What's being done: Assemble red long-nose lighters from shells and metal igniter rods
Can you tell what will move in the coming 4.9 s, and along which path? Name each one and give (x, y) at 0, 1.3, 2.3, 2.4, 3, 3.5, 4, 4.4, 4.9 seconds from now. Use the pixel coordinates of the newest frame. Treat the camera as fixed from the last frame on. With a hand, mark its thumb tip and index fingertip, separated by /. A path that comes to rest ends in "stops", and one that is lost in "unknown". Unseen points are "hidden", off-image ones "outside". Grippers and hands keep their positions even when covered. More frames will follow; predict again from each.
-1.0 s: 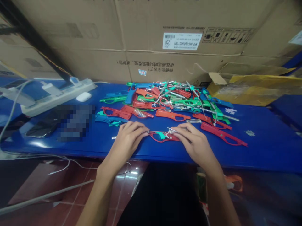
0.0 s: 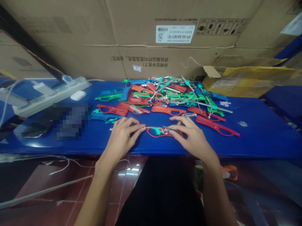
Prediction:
red lighter cover shell: (217, 127) (217, 127) (217, 127) (217, 127) (217, 127) (217, 127) (217, 127) (211, 123) (207, 122)
thin metal screwdriver: hidden hidden hidden hidden hidden hidden (172, 140) (210, 117) (214, 121)
left hand: (145, 128)/(146, 126) (146, 131)/(146, 131) (147, 134)/(155, 131) (147, 134)/(154, 128) (146, 135)/(156, 130) (147, 134)/(154, 130) (145, 135)/(154, 131) (146, 134)/(148, 133) (144, 132)/(147, 127)
right hand: (172, 130)/(167, 130) (168, 136)/(162, 132) (158, 139)/(157, 133) (158, 138)/(158, 131) (158, 138)/(158, 131) (157, 138)/(160, 132) (165, 126)/(168, 126) (202, 117)/(201, 116) (204, 120)/(207, 116)

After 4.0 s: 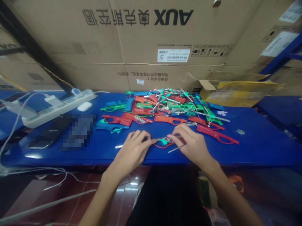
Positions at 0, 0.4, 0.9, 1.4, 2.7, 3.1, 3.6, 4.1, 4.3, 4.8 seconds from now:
red lighter cover shell: (217, 134) (212, 132) (208, 131) (213, 126) (223, 138) (190, 135) (170, 140) stops
thin metal screwdriver: (176, 149) (210, 126) (214, 129) hidden hidden hidden hidden hidden hidden hidden
left hand: (149, 144)/(158, 140) (151, 143)/(153, 142) (149, 141)/(151, 136) (150, 142)/(151, 137) (150, 141)/(152, 142) (151, 142)/(151, 142) (150, 140)/(152, 136) (151, 141)/(152, 139) stops
right hand: (169, 135)/(171, 135) (202, 126)/(202, 125) (204, 129)/(207, 124) (213, 131)/(213, 118) (234, 146)/(235, 138) (206, 146)/(203, 135) (182, 144)/(178, 137) (183, 146)/(178, 138) (182, 145)/(178, 137) (181, 144)/(176, 136)

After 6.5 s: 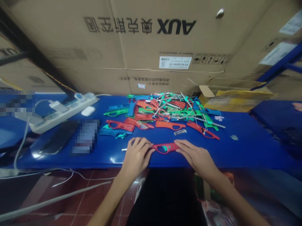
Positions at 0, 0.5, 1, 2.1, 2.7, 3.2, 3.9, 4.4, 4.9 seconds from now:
red long-nose lighter body with igniter rod: (162, 149) (159, 147) (154, 150) (171, 159) (184, 154) (189, 166) (200, 186) (161, 140) (164, 138)
red lighter cover shell: (170, 148) (166, 148) (161, 160) (178, 170) (191, 168) (185, 177) (195, 197) (163, 152) (167, 149)
thin metal screwdriver: hidden hidden hidden hidden hidden (230, 156) (243, 184) (253, 135) (243, 134)
left hand: (153, 148)/(154, 147) (151, 145)/(154, 140) (122, 133)/(131, 119) (165, 146)/(164, 136) (197, 155)/(200, 157) (198, 183)/(194, 186) (218, 205)/(207, 203) (166, 133)/(168, 132) (166, 135)/(171, 134)
right hand: (180, 148)/(174, 142) (182, 152)/(176, 146) (168, 167)/(164, 176) (173, 177)/(171, 170) (186, 175)/(180, 161) (194, 151)/(181, 148) (202, 186)/(191, 175) (234, 136)/(237, 136) (229, 136)/(230, 139)

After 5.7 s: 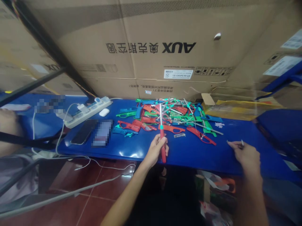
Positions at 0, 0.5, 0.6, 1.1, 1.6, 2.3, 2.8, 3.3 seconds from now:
red long-nose lighter body with igniter rod: (162, 139) (162, 139) (162, 139) (158, 139) (155, 139) stops
red lighter cover shell: (164, 149) (164, 150) (163, 149) (159, 148) (157, 147) (159, 148) (158, 147) (156, 147)
left hand: (166, 137)/(166, 136) (166, 137)/(166, 136) (165, 136)/(166, 135) (158, 132)/(163, 133) (154, 130)/(162, 132) (154, 131)/(162, 132) (152, 131)/(162, 133) (151, 132)/(159, 133)

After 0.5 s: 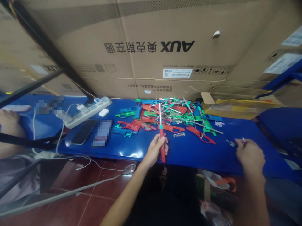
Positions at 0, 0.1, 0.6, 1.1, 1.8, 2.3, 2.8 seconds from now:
red long-nose lighter body with igniter rod: (162, 139) (162, 138) (158, 138) (155, 138) (156, 139) (155, 139) (153, 138)
red lighter cover shell: (163, 149) (163, 149) (159, 147) (157, 147) (158, 147) (157, 147) (156, 146)
left hand: (165, 136)/(166, 135) (165, 135)/(166, 135) (158, 132)/(163, 132) (153, 130)/(161, 131) (153, 131)/(162, 132) (152, 131)/(162, 132) (150, 131)/(159, 132)

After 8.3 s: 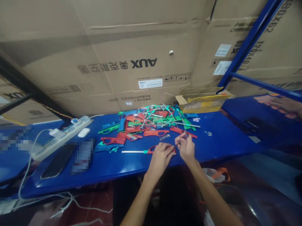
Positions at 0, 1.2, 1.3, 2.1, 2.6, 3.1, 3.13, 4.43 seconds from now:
right hand: (181, 137)/(180, 139) (178, 142)/(173, 136) (178, 142)/(174, 136) (177, 143)/(172, 134) (181, 140)/(176, 133) (176, 144)/(170, 138) (176, 144)/(171, 139) (178, 139)/(174, 134)

